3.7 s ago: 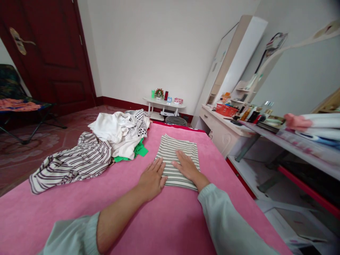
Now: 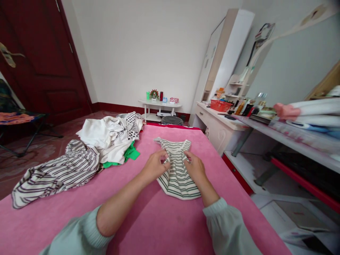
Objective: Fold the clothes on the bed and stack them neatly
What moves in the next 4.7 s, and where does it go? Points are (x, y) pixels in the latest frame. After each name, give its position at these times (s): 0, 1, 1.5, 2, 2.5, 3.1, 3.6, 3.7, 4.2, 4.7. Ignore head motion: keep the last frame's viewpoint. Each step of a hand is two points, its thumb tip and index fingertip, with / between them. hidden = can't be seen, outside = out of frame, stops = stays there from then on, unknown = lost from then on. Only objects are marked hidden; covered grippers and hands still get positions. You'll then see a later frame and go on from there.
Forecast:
thin-striped T-shirt: (176, 169) (187, 167) (200, 129) (197, 137) stops
left hand: (168, 164)/(170, 163) (159, 156)/(159, 151) stops
right hand: (186, 159)/(184, 152) (189, 153)/(188, 146) (198, 124)/(197, 119) (206, 136)/(208, 134) (183, 138)/(184, 136) (188, 145)/(186, 140) (193, 144)/(199, 139) (193, 144)/(201, 140) (196, 154)/(207, 153) (194, 161)/(200, 157)

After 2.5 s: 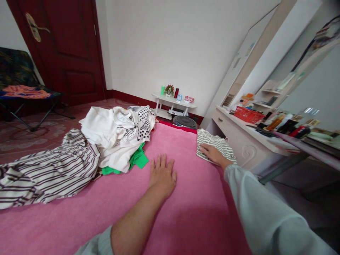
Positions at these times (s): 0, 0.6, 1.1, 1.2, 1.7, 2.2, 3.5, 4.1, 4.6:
right hand: (202, 148)/(202, 145) (208, 159)/(206, 152) (214, 159)/(221, 154) (214, 159)/(223, 156) (217, 175)/(232, 175) (216, 185)/(224, 180) (172, 183)/(171, 178) (166, 190)/(164, 187) (167, 189)/(165, 185)

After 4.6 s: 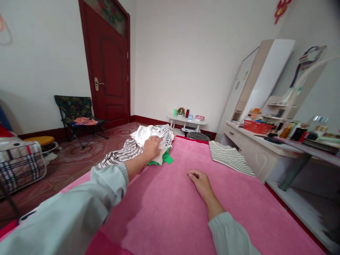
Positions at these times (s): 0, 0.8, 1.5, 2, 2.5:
white shirt with black cartoon print: (158, 139) (172, 151) (173, 154) (167, 150) (170, 152)
left hand: (161, 151)/(163, 142) (195, 184)/(201, 186) (167, 163)/(167, 151) (140, 149)/(137, 142) (161, 158)/(156, 153)
right hand: (189, 174)/(187, 174) (209, 164)/(203, 165) (186, 179)/(188, 162) (188, 174)/(189, 167) (184, 178)/(183, 169)

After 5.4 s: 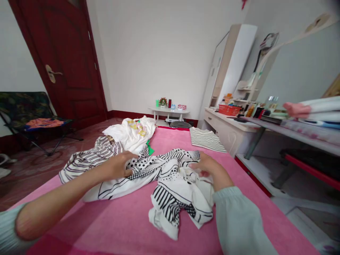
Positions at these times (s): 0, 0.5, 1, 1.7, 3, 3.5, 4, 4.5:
white shirt with black cartoon print: (167, 178) (173, 159) (162, 154) (159, 152) (177, 178) (172, 171) (177, 169) (173, 160)
left hand: (130, 171)/(138, 159) (147, 170)/(150, 164) (140, 151)/(136, 149) (137, 155)/(137, 153) (173, 173)/(173, 163) (145, 155)/(138, 149) (155, 162)/(151, 166) (176, 190)/(177, 181)
right hand: (190, 165)/(196, 156) (215, 131)/(221, 127) (180, 120)/(179, 120) (171, 171)/(164, 168) (214, 163)/(212, 163) (225, 160)/(225, 157) (226, 159)/(229, 156) (174, 145)/(175, 143)

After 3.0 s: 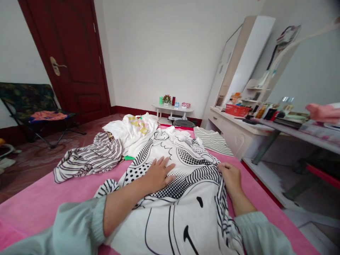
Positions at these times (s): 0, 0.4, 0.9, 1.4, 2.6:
white shirt with black cartoon print: (178, 181) (174, 174) (179, 172) (176, 162) (146, 167)
left hand: (175, 177)/(175, 165) (145, 154)/(138, 148) (156, 163)/(152, 167) (178, 197)/(179, 186) (133, 145)/(139, 146)
right hand: (220, 167)/(218, 167) (233, 165)/(233, 161) (234, 164)/(237, 161) (177, 146)/(178, 143) (167, 116)/(167, 117)

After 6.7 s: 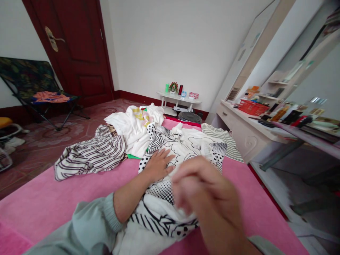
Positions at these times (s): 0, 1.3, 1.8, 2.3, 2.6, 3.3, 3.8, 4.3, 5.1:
white shirt with black cartoon print: (178, 159) (192, 155) (191, 168) (183, 188) (180, 188) (178, 197) (179, 196) (181, 196) (179, 191)
left hand: (173, 166)/(174, 156) (181, 168)/(184, 167) (165, 163)/(163, 170) (158, 206)/(162, 199) (145, 182)/(151, 180) (160, 163)/(166, 151) (145, 147)/(146, 143) (137, 148)/(135, 145) (148, 136)/(148, 138)
right hand: (168, 216)/(157, 204) (213, 160)/(216, 158) (233, 168)/(223, 164) (224, 206)/(222, 194) (230, 210)/(222, 204) (213, 181)/(208, 172) (226, 182)/(228, 177) (271, 190)/(273, 194) (213, 156)/(213, 160)

